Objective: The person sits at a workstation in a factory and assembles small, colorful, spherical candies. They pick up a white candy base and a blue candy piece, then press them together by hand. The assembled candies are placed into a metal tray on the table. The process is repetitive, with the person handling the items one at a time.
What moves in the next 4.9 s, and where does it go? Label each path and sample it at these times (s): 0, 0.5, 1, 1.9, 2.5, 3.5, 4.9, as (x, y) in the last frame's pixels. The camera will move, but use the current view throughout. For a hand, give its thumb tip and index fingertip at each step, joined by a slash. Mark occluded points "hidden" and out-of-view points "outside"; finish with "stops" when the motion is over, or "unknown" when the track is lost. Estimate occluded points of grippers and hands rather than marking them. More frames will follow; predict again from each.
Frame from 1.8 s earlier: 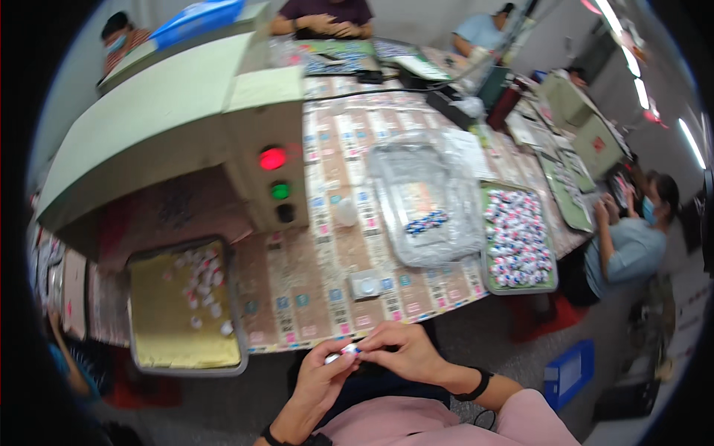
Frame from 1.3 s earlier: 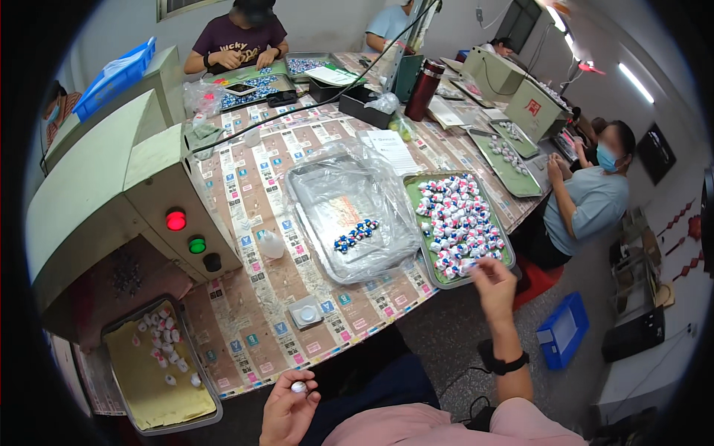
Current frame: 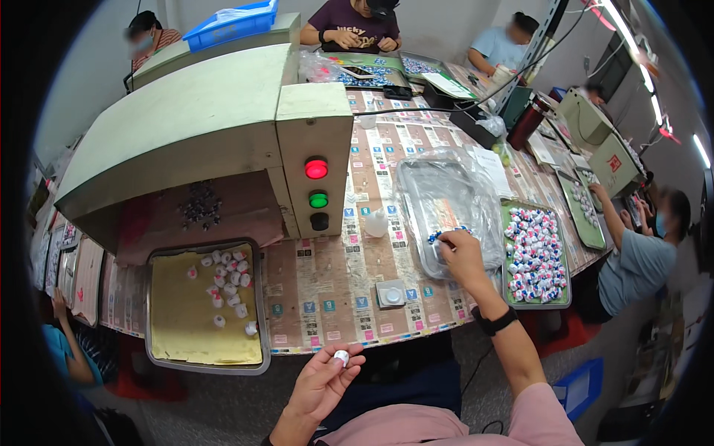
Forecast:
white candy base: (341, 357) (362, 345) (363, 347) (372, 346) (375, 353) hidden hidden
blue candy piece: (437, 236) (417, 297) (398, 296) (389, 336) (382, 350) hidden hidden
left hand: (339, 358)/(345, 345) (356, 350)/(363, 333) (356, 352)/(362, 337) (367, 352)/(371, 337) (372, 360)/(373, 344) (230, 325)/(203, 293) (230, 318)/(242, 323)
right hand: (442, 246)/(441, 238) (422, 301)/(418, 293) (402, 297)/(400, 292) (395, 340)/(393, 332) (387, 353)/(384, 346) (555, 286)/(556, 279) (448, 248)/(445, 241)

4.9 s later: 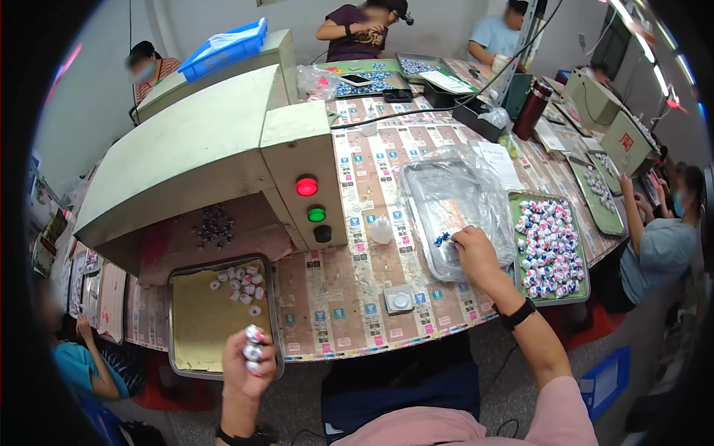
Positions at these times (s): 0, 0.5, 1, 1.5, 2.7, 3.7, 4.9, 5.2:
handful of white candy bases: (253, 350) (353, 368) (360, 371) (355, 380) (367, 360) (364, 360) (383, 393) (371, 394)
white candy base: hidden (365, 345) (368, 350) (367, 358) (386, 354) (387, 354) (519, 252) hidden
blue candy piece: (448, 236) (456, 251) (421, 306) (404, 302) (393, 350) (394, 353) hidden hidden
left hand: (245, 329)/(257, 334) (349, 342)/(367, 338) (356, 345)/(370, 343) (356, 356)/(375, 350) (380, 356)/(386, 349) (387, 355)/(388, 347) (390, 375)/(399, 372) (376, 373)/(387, 369)
right hand: (458, 248)/(454, 241) (459, 256)/(458, 249) (426, 310)/(421, 301) (412, 304)/(407, 298) (400, 352)/(395, 344) (402, 357)/(396, 346) (523, 256)/(525, 251) (514, 263)/(516, 254)

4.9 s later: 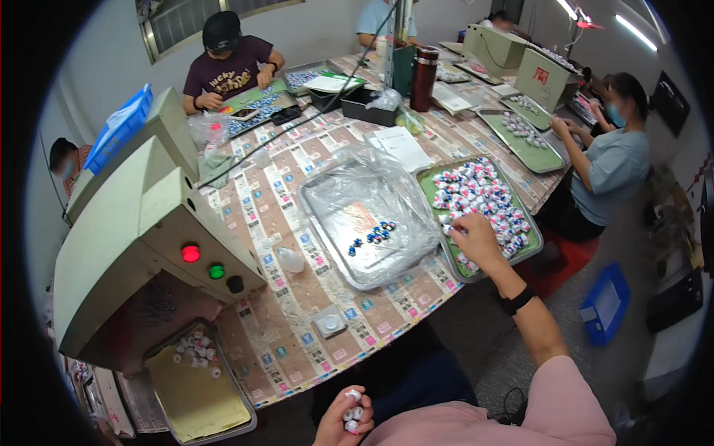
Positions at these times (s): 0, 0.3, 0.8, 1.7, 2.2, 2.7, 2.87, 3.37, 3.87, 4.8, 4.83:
handful of white candy bases: (353, 414) (342, 417) (330, 419) (326, 400) (329, 410) (331, 418) (330, 416) (330, 409) (317, 404) (326, 409) (327, 408)
white candy base: hidden (344, 402) (333, 404) (323, 379) (331, 388) (333, 389) (331, 384) (333, 382) (331, 388) (466, 262) (466, 262)
blue candy piece: hidden hidden (385, 231) (359, 327) (343, 320) (336, 320) (333, 334) (340, 377) (337, 386) hidden hidden
left hand: (351, 395)/(360, 390) (338, 397)/(349, 390) (322, 397)/(332, 388) (314, 379)/(329, 362) (318, 388)/(335, 376) (323, 393)/(333, 381) (324, 388)/(332, 375) (331, 387)/(334, 372) (333, 392)/(331, 380) (312, 390)/(329, 392) (314, 390)/(331, 389)
right hand: (454, 232)/(455, 226) (441, 244)/(441, 234) (387, 235)/(385, 230) (365, 330)/(356, 321) (349, 322)/(344, 316) (341, 318)/(337, 315) (342, 336)/(337, 330) (346, 380)/(340, 372) (340, 388)/(335, 382) (461, 270)/(462, 263) (457, 269)/(457, 262)

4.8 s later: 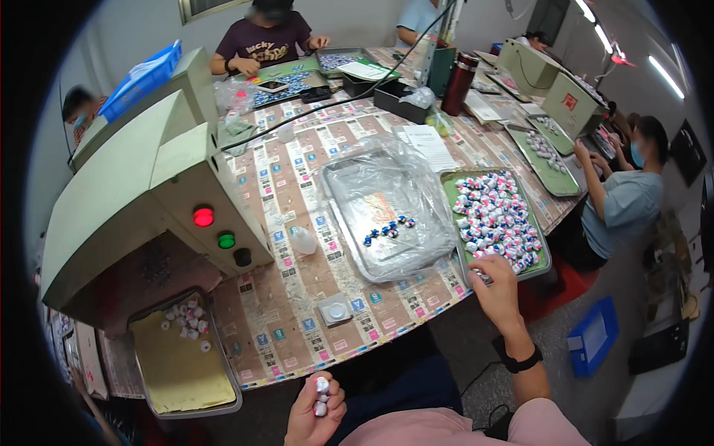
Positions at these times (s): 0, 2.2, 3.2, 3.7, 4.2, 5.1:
handful of white candy bases: (321, 398) (318, 381) (307, 392) (353, 383) (337, 400) hidden
white candy base: (322, 385) (332, 368) (327, 380) (384, 367) (514, 271) hidden
blue candy piece: hidden (336, 366) (337, 381) (392, 368) hidden hidden
white candy base: hidden hidden hidden hidden (342, 392) (324, 384)
white candy base: hidden hidden hidden hidden (332, 411) (314, 411)
left hand: (310, 377)/(328, 378) (324, 376)/(329, 361) (329, 385)/(327, 371) (368, 381)/(368, 362) (335, 387)/(347, 381) (317, 388)/(323, 375)
right hand: (471, 275)/(472, 267) (346, 367)/(341, 356) (347, 384)/(339, 375) (405, 366)/(402, 359) (515, 273)/(516, 267) (402, 261)/(397, 251)

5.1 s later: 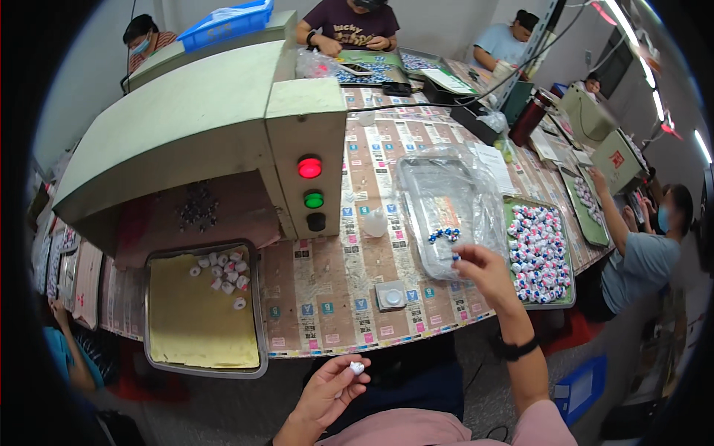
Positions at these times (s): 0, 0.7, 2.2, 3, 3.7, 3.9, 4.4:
white candy base: (356, 367) (364, 349) (376, 355) (376, 362) (518, 271) hidden hidden
blue candy piece: (455, 258) (413, 307) (387, 354) (382, 364) hidden hidden hidden
white candy base: (338, 392) (344, 378) hidden hidden (364, 373) (372, 368) (356, 369)
left hand: (348, 370)/(357, 358) (353, 353)/(362, 338) (370, 363)/(371, 345) (369, 368)/(368, 349) (364, 372)/(372, 360) (368, 367)/(378, 358) (346, 368)/(357, 356)
right hand: (457, 265)/(454, 255) (418, 311)/(414, 302) (394, 360)/(390, 349) (392, 367)/(390, 358) (511, 272)/(514, 266) (479, 254)/(476, 246) (457, 254)/(451, 245)

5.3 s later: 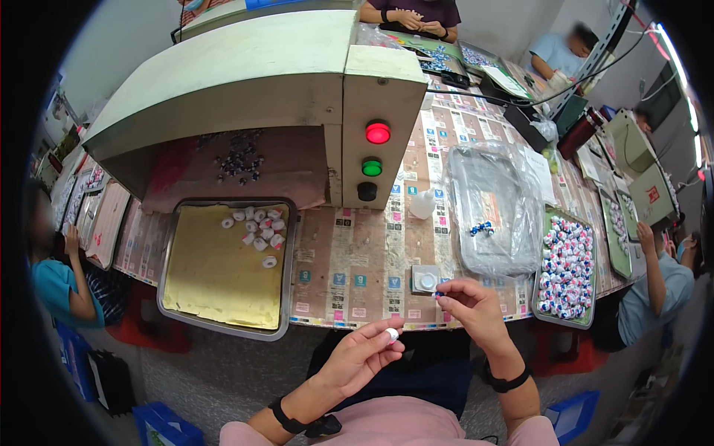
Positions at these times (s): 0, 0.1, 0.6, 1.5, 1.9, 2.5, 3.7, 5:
white candy base: (390, 334) (389, 336) (390, 338) (402, 341) (402, 338) (404, 352) hidden hidden
blue candy piece: (438, 294) (438, 287) (428, 278) (411, 343) (413, 342) (413, 356) hidden hidden
handful of white candy bases: hidden hidden hidden hidden hidden hidden (258, 226) (271, 313)
left hand: (384, 334)/(398, 321) (384, 337)/(398, 324) (382, 340)/(393, 329) (398, 344)/(403, 333) (401, 347)/(402, 331) (403, 360)/(404, 343) (254, 264)/(235, 217) (266, 292)/(283, 285)
right hand: (442, 299)/(440, 290) (442, 293)/(440, 283) (436, 285)/(434, 275) (416, 349)/(415, 336) (414, 351)/(416, 334) (420, 363)/(421, 353) (538, 332)/(539, 328) (489, 239)/(491, 231)

